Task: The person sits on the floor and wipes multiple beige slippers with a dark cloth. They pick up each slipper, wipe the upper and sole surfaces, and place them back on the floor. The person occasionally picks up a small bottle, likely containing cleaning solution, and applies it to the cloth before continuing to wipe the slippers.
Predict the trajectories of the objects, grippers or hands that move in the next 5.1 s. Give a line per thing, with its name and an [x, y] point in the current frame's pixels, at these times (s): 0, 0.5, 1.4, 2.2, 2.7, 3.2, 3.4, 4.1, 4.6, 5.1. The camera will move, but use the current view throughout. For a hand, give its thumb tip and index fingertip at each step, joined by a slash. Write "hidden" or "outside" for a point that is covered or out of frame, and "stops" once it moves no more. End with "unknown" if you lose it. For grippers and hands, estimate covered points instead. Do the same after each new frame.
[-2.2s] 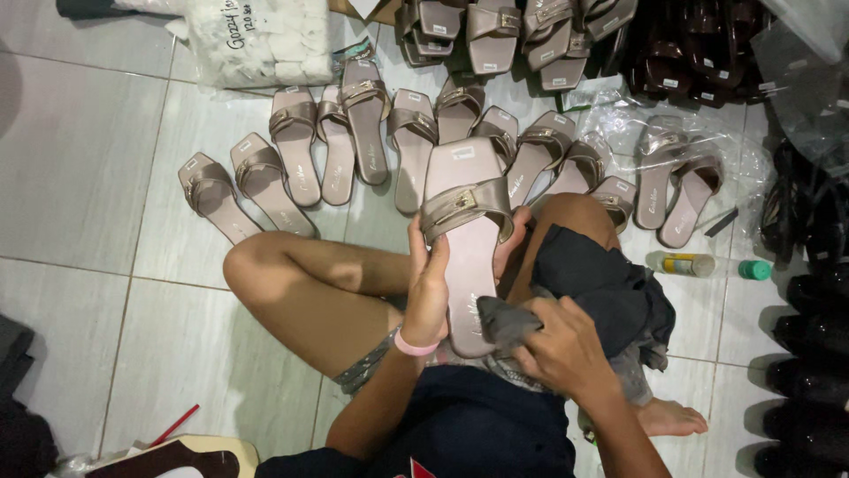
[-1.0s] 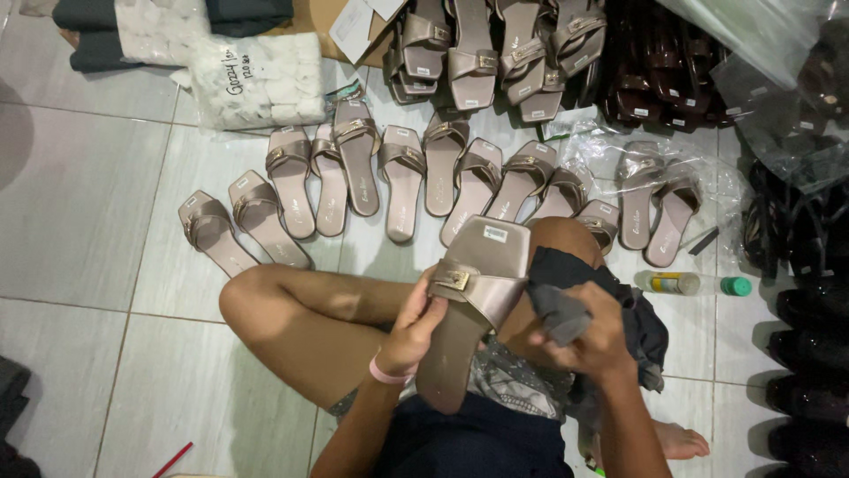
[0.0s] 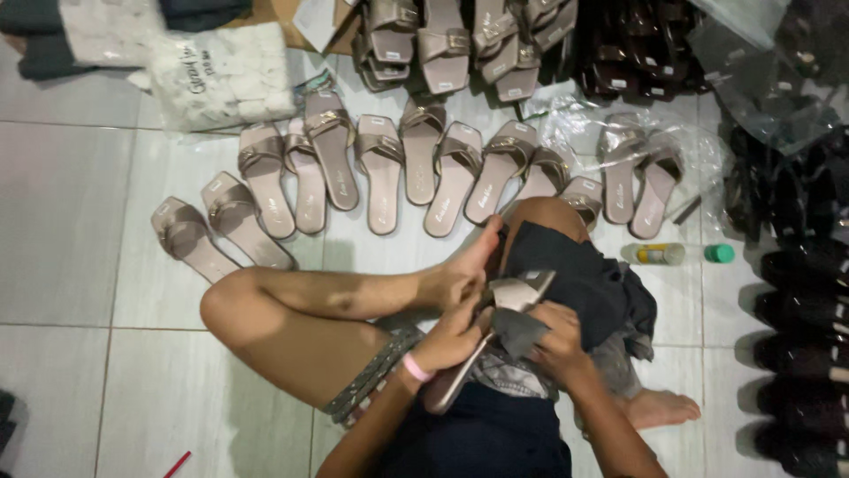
beige buckle slipper: [488, 332] [536, 314] [516, 304] [573, 292] [530, 274] [513, 269] [512, 256] [495, 260] [520, 300] [530, 300]
dark gray cloth: [581, 295] [647, 310] [623, 313] [633, 303] [627, 315] [624, 315] [623, 313] [615, 294] stops
small bottle with yellow label: [654, 254] [654, 254] [668, 246] [760, 315] [765, 312] [674, 259] [662, 253] stops
left hand: [494, 315]/[485, 268] [534, 350]/[537, 312] [519, 326]/[521, 277] [586, 350]/[586, 310] [567, 338]/[561, 304] [491, 277]/[516, 247] [496, 262]/[490, 222] [528, 309]/[522, 252] [524, 319]/[499, 275] [533, 328]/[536, 293]
right hand: [507, 331]/[519, 323] [798, 329]/[788, 324] [698, 246]/[721, 254] [753, 311]/[738, 299] [751, 305]/[726, 288] [714, 260]/[736, 263] [714, 272]/[728, 268] [551, 271]/[558, 256] [571, 307]/[575, 303] [574, 320]/[571, 306]

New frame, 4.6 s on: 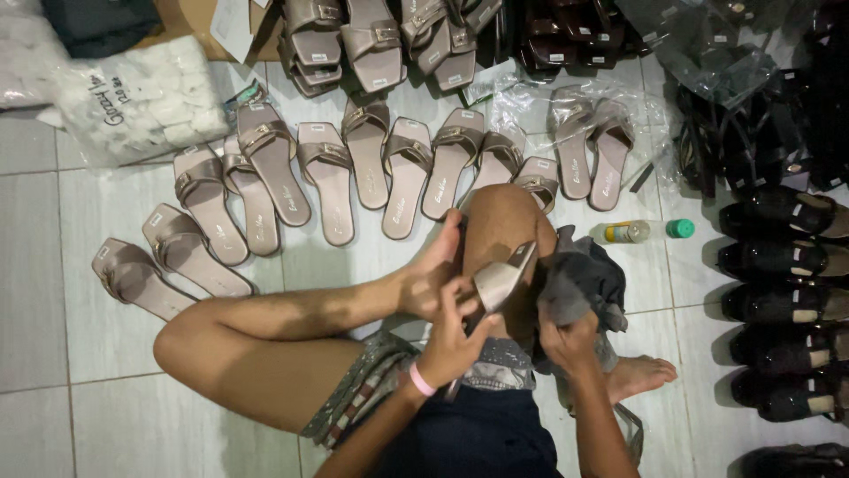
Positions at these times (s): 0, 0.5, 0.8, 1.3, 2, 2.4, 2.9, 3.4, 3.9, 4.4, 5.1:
beige buckle slipper: [488, 299] [497, 298] [497, 297] [502, 299] [514, 305] [516, 302] [516, 303] [511, 310] [512, 313] [529, 308] [517, 305]
dark gray cloth: [581, 285] [580, 281] [574, 283] [576, 284] [597, 305] [595, 298] [596, 294] [594, 295] [593, 295] [613, 302] [592, 285]
left hand: [495, 318]/[466, 276] [502, 326]/[502, 291] [503, 327]/[496, 291] [506, 331]/[499, 295] [512, 332]/[510, 305] [509, 339]/[511, 305] [510, 339]/[508, 304] [509, 348]/[508, 314] [508, 349]/[508, 316] [545, 359]/[545, 320] [522, 334]/[531, 285]
right hand: [539, 298]/[543, 294] [542, 312]/[537, 298] [535, 335]/[540, 329] [539, 333]/[535, 320] [535, 339]/[536, 329] [535, 351]/[540, 344] [531, 349]/[534, 338] [529, 361]/[538, 345] [522, 361]/[529, 352] [691, 267]/[696, 269] [666, 219]/[674, 226]

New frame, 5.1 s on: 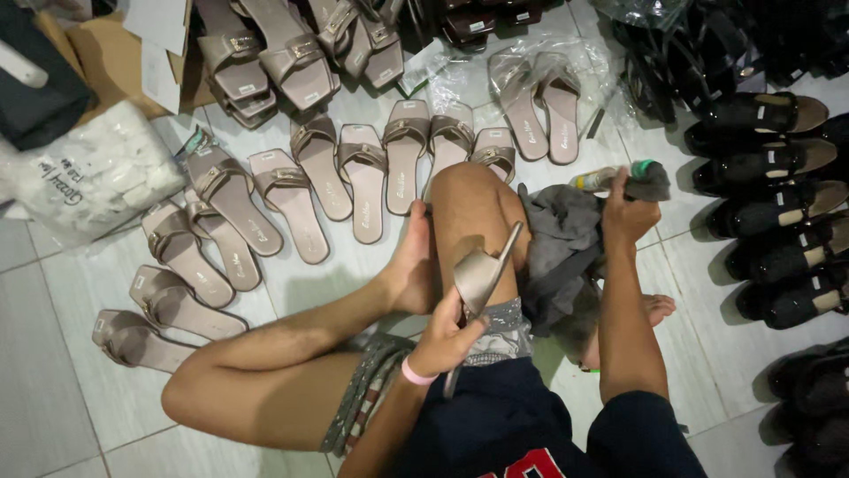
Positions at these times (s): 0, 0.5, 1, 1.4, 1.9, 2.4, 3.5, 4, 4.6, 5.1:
beige buckle slipper: [478, 292] [473, 289] [470, 289] [456, 290] [457, 288] [457, 290] [457, 291] [458, 290] [452, 298] [452, 298]
dark gray cloth: [568, 250] [571, 249] [569, 255] [559, 261] [547, 269] [545, 265] [546, 267] [542, 265] [540, 268] [534, 270]
small bottle with yellow label: [594, 181] [663, 186] [646, 181] [581, 194] stops
left hand: [488, 320]/[487, 269] [470, 332]/[481, 294] [466, 330]/[468, 305] [459, 324]/[461, 302] [476, 323]/[466, 309] [475, 328]/[466, 302] [472, 335]/[466, 314] [466, 333]/[458, 302] [465, 337]/[457, 297] [456, 338]/[458, 296]
right hand: [623, 167]/[634, 172] [685, 210]/[664, 190] [696, 200]/[685, 199] [615, 184]/[628, 178] [504, 335]/[507, 323] [492, 335]/[497, 325] [494, 334]/[500, 323] [484, 339]/[488, 329] [479, 350]/[480, 339] [481, 357]/[486, 348]

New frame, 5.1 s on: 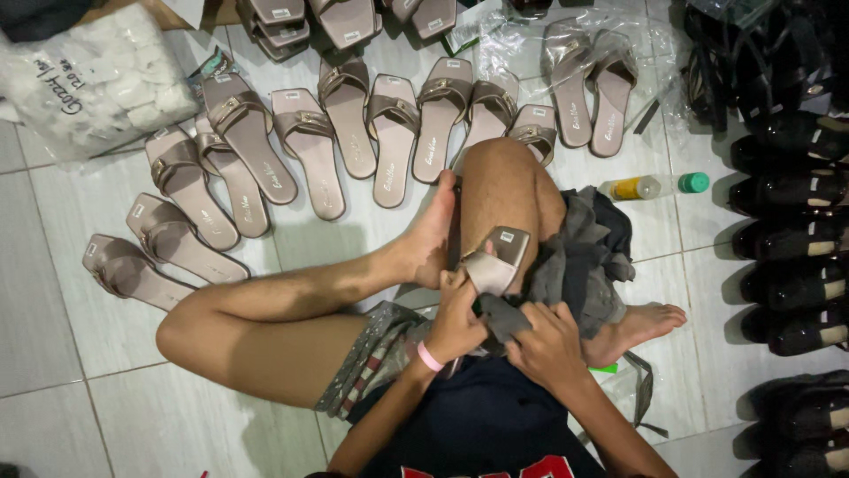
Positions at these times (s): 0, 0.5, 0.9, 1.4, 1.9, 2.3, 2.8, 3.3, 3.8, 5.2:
beige buckle slipper: [488, 276] [490, 277] [491, 277] [493, 274] [492, 272] [483, 269] [478, 275] [488, 279] [487, 282] [474, 288]
dark gray cloth: [580, 259] [580, 263] [586, 250] [582, 257] [585, 257] [586, 258] [590, 253] [595, 260] [592, 261] [590, 245]
left hand: [486, 317]/[495, 275] [497, 319]/[499, 275] [489, 315]/[501, 274] [489, 318]/[493, 289] [488, 322]/[486, 295] [484, 309]/[482, 297] [486, 313]/[490, 298] [486, 311]/[497, 268] [483, 314]/[500, 272] [489, 320]/[497, 306]
right hand: [509, 339]/[517, 331] [513, 349]/[522, 342] [527, 305]/[537, 301] [515, 318]/[528, 318] [509, 307]/[524, 310] [502, 316]/[520, 322] [502, 295]/[517, 297] [537, 328]/[544, 321] [515, 332]/[530, 322] [550, 280]/[556, 274]

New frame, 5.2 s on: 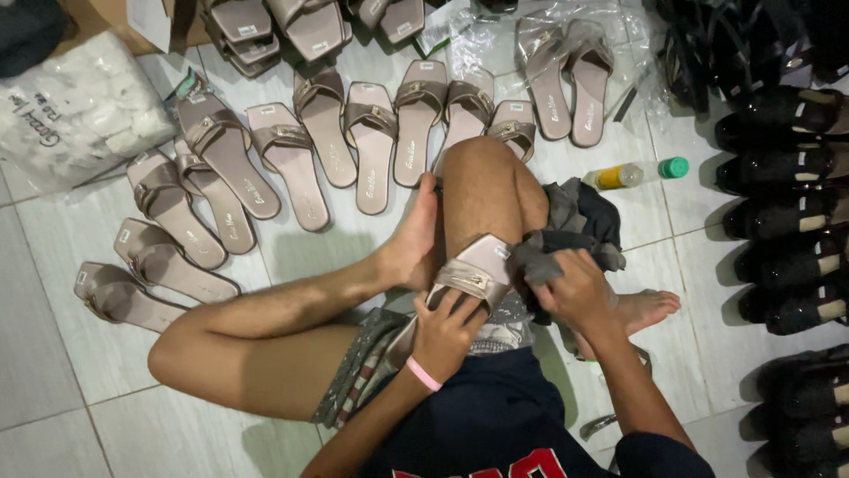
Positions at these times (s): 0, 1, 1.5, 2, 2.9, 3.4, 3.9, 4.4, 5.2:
beige buckle slipper: [458, 292] [462, 297] [452, 298] [455, 298] [286, 293] [100, 392] [133, 379] stops
dark gray cloth: [573, 242] [562, 244] [556, 247] [559, 239] [536, 261] [501, 258] [567, 263] [587, 255] [626, 249]
left hand: [477, 323]/[485, 309] [476, 338]/[472, 332] [480, 339]/[484, 323] [482, 334]/[488, 320] [298, 325]/[296, 307] [131, 388]/[104, 391] [287, 256]/[276, 243] [371, 127]/[355, 118] [413, 175]/[410, 168]
right hand: [536, 279]/[541, 272] [509, 337]/[516, 315] [468, 301]/[488, 278] [496, 286]/[513, 272] [485, 264]/[489, 256] [470, 230]/[476, 226] [583, 254]/[586, 263] [551, 260]/[566, 253] [693, 213]/[709, 219]

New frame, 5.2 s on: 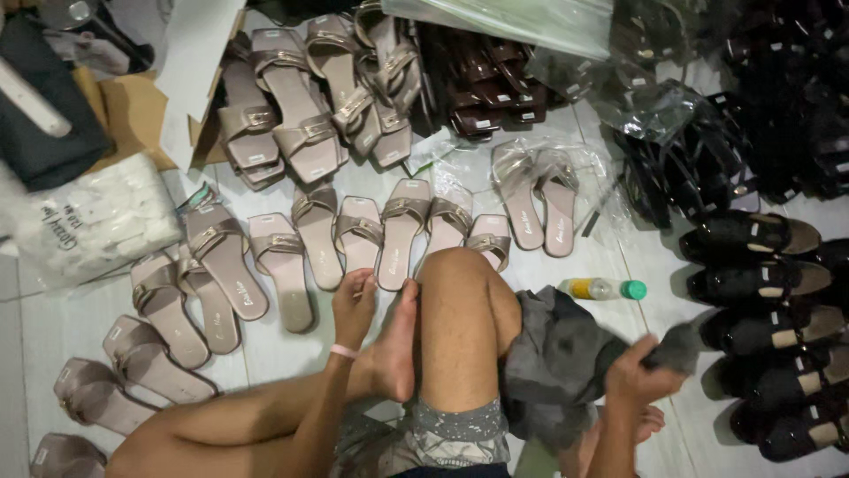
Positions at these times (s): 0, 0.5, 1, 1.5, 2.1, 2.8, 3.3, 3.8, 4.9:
dark gray cloth: [577, 361] [581, 343] [579, 334] [578, 338] [569, 362] [553, 369] [548, 373] [543, 370] [443, 384]
small bottle with yellow label: [588, 288] [588, 288] [603, 310] [598, 309] [691, 310] [577, 301] [538, 305] stops
beige buckle slipper: [337, 60] [337, 60] [337, 60] [365, 137] [370, 346] [379, 345] [383, 341] [329, 322] [358, 384]
beige buckle slipper: [353, 106] [353, 106] [369, 120] [372, 192] [362, 425] [363, 417] [366, 414] [331, 397] [234, 449]
left hand: [372, 279]/[372, 273] [377, 186]/[366, 180] [397, 123]/[343, 112] [399, 204]/[358, 186] [342, 405]/[333, 386] [355, 356]/[349, 332] [352, 333]/[354, 333] [295, 350]/[279, 326] [320, 398]/[285, 351]
right hand: [635, 330]/[654, 336] [622, 296]/[644, 301] [634, 293]/[649, 290] [629, 304]/[644, 302] [683, 306]/[666, 284] [634, 284]/[650, 297] [592, 293]/[606, 294] [594, 342]/[594, 352] [369, 399]/[377, 364]

